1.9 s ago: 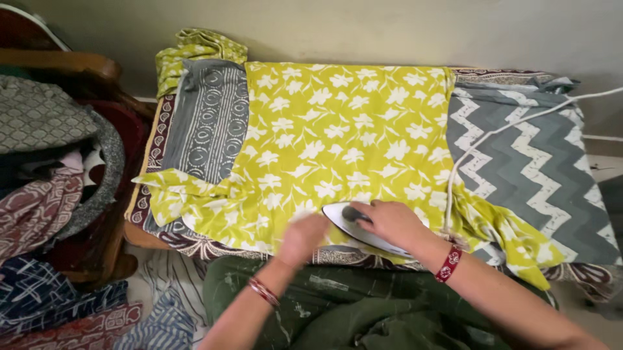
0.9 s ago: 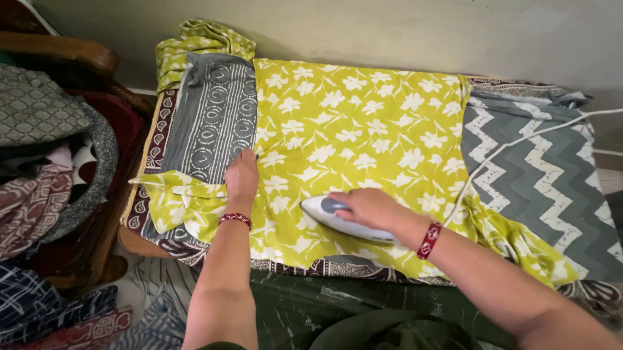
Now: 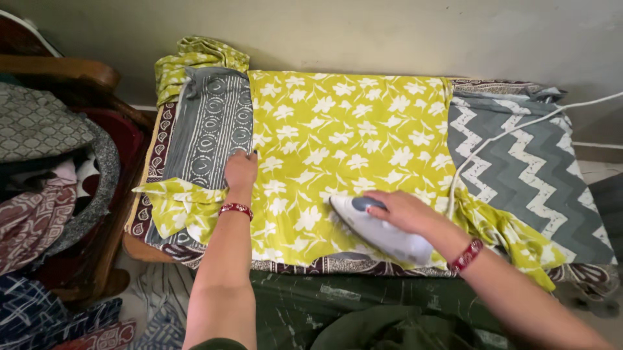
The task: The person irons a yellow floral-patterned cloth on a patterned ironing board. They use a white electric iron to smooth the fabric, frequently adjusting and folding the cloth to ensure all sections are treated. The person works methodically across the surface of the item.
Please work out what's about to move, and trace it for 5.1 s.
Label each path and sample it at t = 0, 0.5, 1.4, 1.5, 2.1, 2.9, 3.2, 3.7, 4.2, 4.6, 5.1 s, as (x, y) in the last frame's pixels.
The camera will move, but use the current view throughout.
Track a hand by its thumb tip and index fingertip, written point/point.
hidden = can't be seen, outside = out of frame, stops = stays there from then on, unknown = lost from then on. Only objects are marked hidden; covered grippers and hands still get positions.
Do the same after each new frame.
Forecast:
white electric iron: (380, 228) (357, 175) (303, 214) (338, 220) (380, 152) (358, 210) (339, 193) (336, 196) (333, 154) (432, 159) (444, 150)
left hand: (255, 152)/(246, 157) (262, 126)/(253, 127) (254, 133)/(250, 125) (279, 144)/(273, 131) (353, 190)/(340, 166) (290, 179)/(289, 163) (277, 190)/(277, 173) (272, 192)/(274, 174) (279, 193)/(276, 176) (315, 201)/(300, 179) (312, 204)/(298, 179)
right hand: (366, 217)/(359, 201) (347, 162)/(343, 148) (286, 201)/(289, 189) (325, 206)/(325, 197) (374, 127)/(380, 124) (349, 184)/(352, 172) (334, 173)/(339, 156) (327, 171)/(330, 158) (325, 126)/(330, 119) (436, 130)/(441, 126) (454, 123)/(460, 122)

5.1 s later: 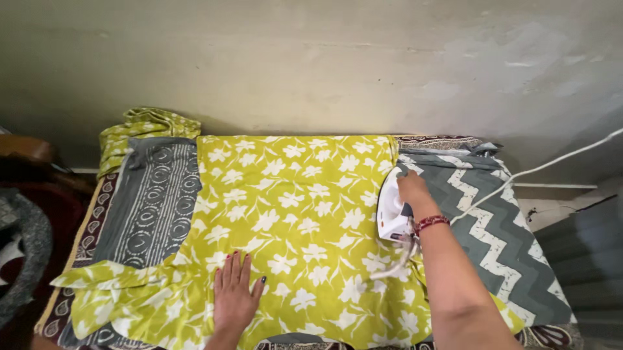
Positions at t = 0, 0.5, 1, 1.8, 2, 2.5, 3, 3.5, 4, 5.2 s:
white electric iron: (395, 206) (401, 204) (355, 229) (196, 249) (188, 261) (191, 253) (194, 220) (195, 224) (197, 195) (194, 197)
yellow floral top with sleeves: (294, 228) (294, 228) (294, 228) (294, 228) (303, 210) (312, 206) (316, 204) (297, 211) (280, 219) (266, 216)
left hand: (262, 280)/(247, 252) (262, 277)/(246, 251) (247, 272)/(236, 254) (194, 179)/(194, 173) (215, 165)/(214, 158) (223, 163)/(219, 160) (222, 154)/(218, 160) (197, 187)/(196, 190) (186, 258)/(184, 258) (181, 260)/(172, 258)
right hand: (400, 180)/(406, 178) (405, 182)/(409, 172) (358, 194)/(360, 184) (215, 219)/(216, 202) (215, 239)/(215, 220) (210, 243)/(208, 222) (215, 208)/(217, 193) (212, 206)/(208, 191) (210, 177)/(207, 164) (215, 180)/(212, 168)

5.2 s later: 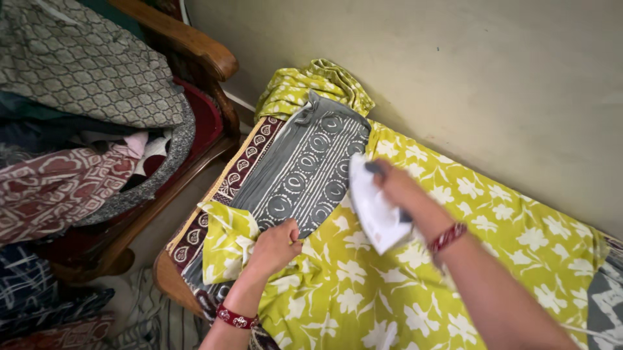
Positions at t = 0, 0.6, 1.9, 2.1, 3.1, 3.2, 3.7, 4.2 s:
white electric iron: (379, 202) (349, 309) outside outside outside stops
yellow floral top with sleeves: (438, 267) (444, 298) (463, 320) (463, 320) (463, 320) (463, 320) (463, 320) (448, 318)
left hand: (300, 244)/(292, 236) (299, 244)/(290, 236) (358, 293)/(346, 255) (355, 292)/(344, 256) (277, 345)/(304, 309) (279, 340)/(305, 305) (279, 338)/(309, 307) (271, 294)/(290, 285)
right hand: (373, 181)/(371, 165) (342, 277)/(342, 253) outside outside outside outside outside outside

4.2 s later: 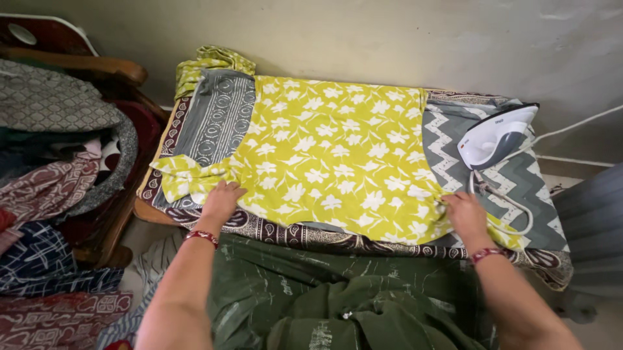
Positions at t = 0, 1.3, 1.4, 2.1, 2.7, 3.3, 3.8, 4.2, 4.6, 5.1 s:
yellow floral top with sleeves: (336, 156) (336, 181) (336, 179) (336, 165) (336, 169) (337, 163) (333, 171) (338, 180) (325, 181) (321, 188)
left hand: (233, 198)/(245, 189) (243, 284)/(236, 266) (281, 250)/(273, 232) (254, 145)/(246, 137) (256, 75)/(269, 81) (255, 70)/(263, 73) (252, 69)/(262, 68) (263, 86)/(259, 86) (240, 184)/(241, 188) (224, 232)/(219, 234)
right hand: (450, 207)/(443, 199) (466, 275)/(459, 258) (425, 242)/(420, 227) (414, 150)/(425, 139) (420, 102)/(416, 109) (432, 85)/(427, 86) (426, 81)/(420, 82) (434, 105)/(445, 101) (439, 209)/(440, 206) (436, 247)/(442, 250)

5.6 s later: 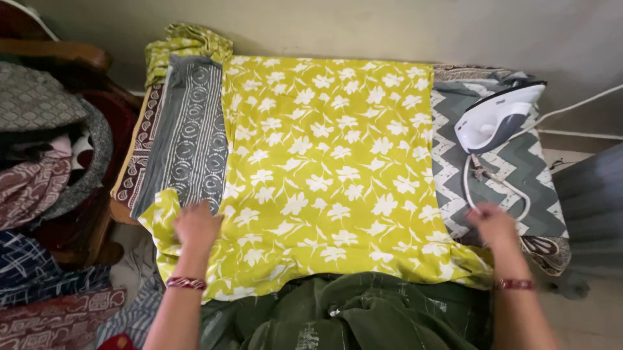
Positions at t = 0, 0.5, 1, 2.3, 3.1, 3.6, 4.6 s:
white electric iron: (496, 120) (504, 123) (398, 187) (345, 183) (348, 206) (352, 216) (425, 185)
left hand: (228, 213)/(212, 203) (349, 239)/(352, 210) (315, 200)/(310, 178) (300, 188)/(289, 177) (322, 184)/(313, 164) stops
right hand: (468, 217)/(475, 216) (487, 148)/(503, 142) (412, 178)/(406, 159) (352, 169)/(360, 157) (355, 199)/(366, 180) (358, 207)/(370, 187) (434, 171)/(450, 161)

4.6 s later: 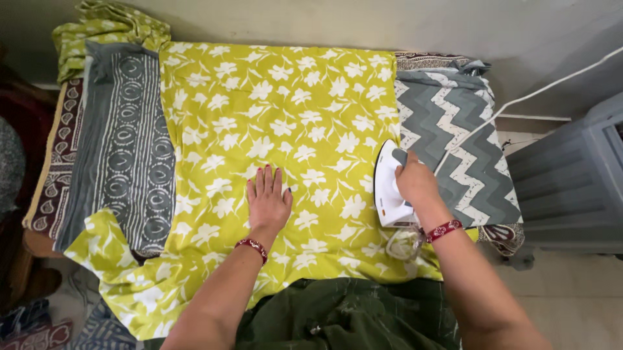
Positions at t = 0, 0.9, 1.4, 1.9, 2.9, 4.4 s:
white electric iron: (394, 185) (393, 160) (376, 134) (337, 200) (316, 152) (250, 148)
yellow floral top with sleeves: (282, 170) (282, 170) (282, 170) (282, 170) (282, 170) (293, 160)
left hand: (288, 190)/(276, 168) (291, 188)/(276, 166) (290, 187)/(275, 165) (289, 187)/(275, 165) (195, 189)/(180, 179) (180, 135)/(173, 137)
right hand: (400, 165)/(414, 153) (395, 140)/(407, 131) (377, 112)/(388, 106) (337, 181)/(344, 163) (307, 135)/(315, 117) (245, 149)/(241, 139)

